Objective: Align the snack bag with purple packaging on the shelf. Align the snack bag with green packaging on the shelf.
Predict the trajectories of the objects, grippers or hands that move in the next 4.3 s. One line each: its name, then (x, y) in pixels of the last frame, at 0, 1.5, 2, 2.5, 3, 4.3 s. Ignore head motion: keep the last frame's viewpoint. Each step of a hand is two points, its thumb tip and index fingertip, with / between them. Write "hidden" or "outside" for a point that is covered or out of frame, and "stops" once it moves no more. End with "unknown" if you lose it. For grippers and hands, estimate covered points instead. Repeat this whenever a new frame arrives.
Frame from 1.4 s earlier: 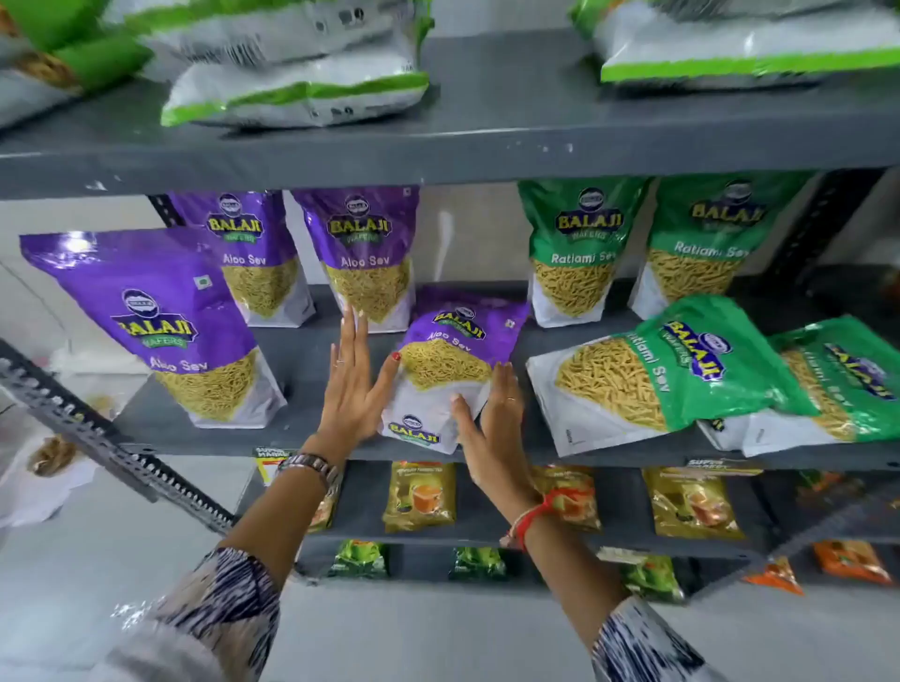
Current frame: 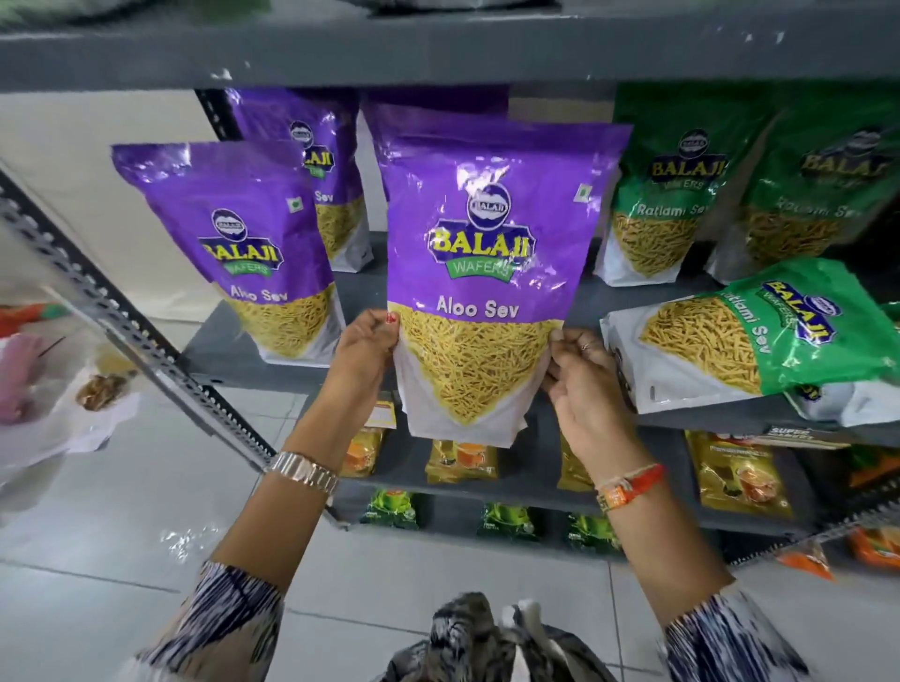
purple Aloo Sev snack bag: (481, 281) (411, 287) stops
green Ratlami Sev snack bag: (745, 337) (745, 337) (738, 337) (772, 299) (735, 275) (667, 267)
left hand: (394, 323)/(401, 322) (620, 285)/(616, 291) (709, 293)/(693, 290) (662, 280)/(678, 282) (614, 286)/(638, 283) (891, 287)/(882, 271)
right hand: (548, 340)/(550, 338) (730, 389)/(748, 408) (758, 398)/(766, 390) (847, 334)/(835, 338) (827, 288)/(807, 279) outside

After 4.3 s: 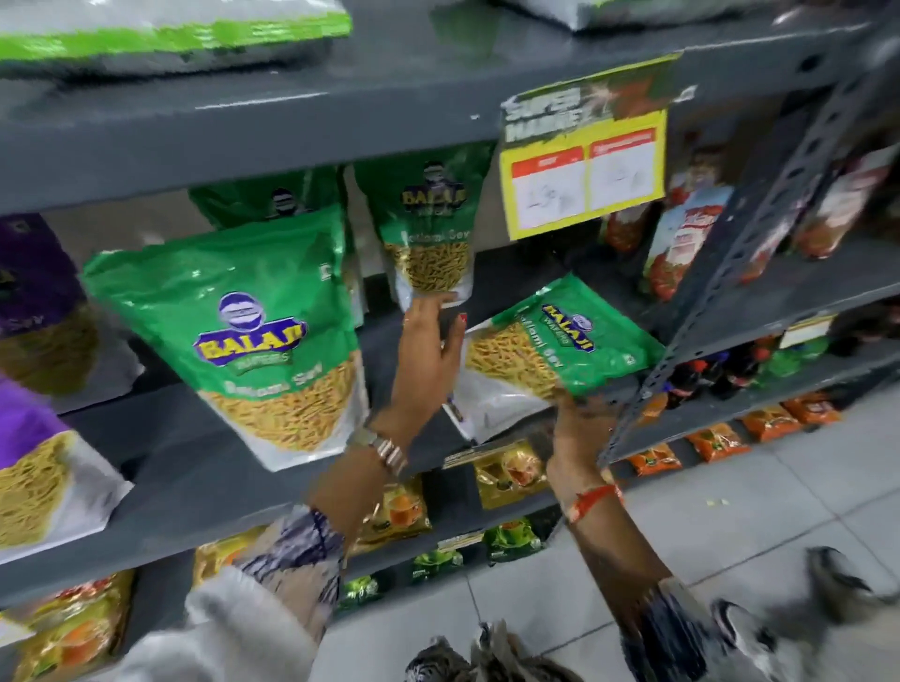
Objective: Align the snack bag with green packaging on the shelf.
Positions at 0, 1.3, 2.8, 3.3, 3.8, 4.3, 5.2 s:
green Ratlami Sev snack bag: (260, 352) (260, 352) (260, 352) (260, 352) (265, 356) (272, 356) (280, 357)
green Ratlami Sev snack bag: (541, 354) (517, 388) (458, 310) (463, 324) stops
left hand: (460, 313)/(457, 298) (427, 421)/(428, 452) (397, 345)/(402, 339) (152, 446)/(146, 430) (193, 404)/(224, 390) (211, 405)/(221, 391) outside
right hand: (554, 384)/(569, 395) (596, 413)/(575, 411) (526, 324)/(502, 323) (351, 412)/(347, 403) (329, 380)/(345, 374) (348, 390)/(367, 381) (70, 460)/(113, 438)

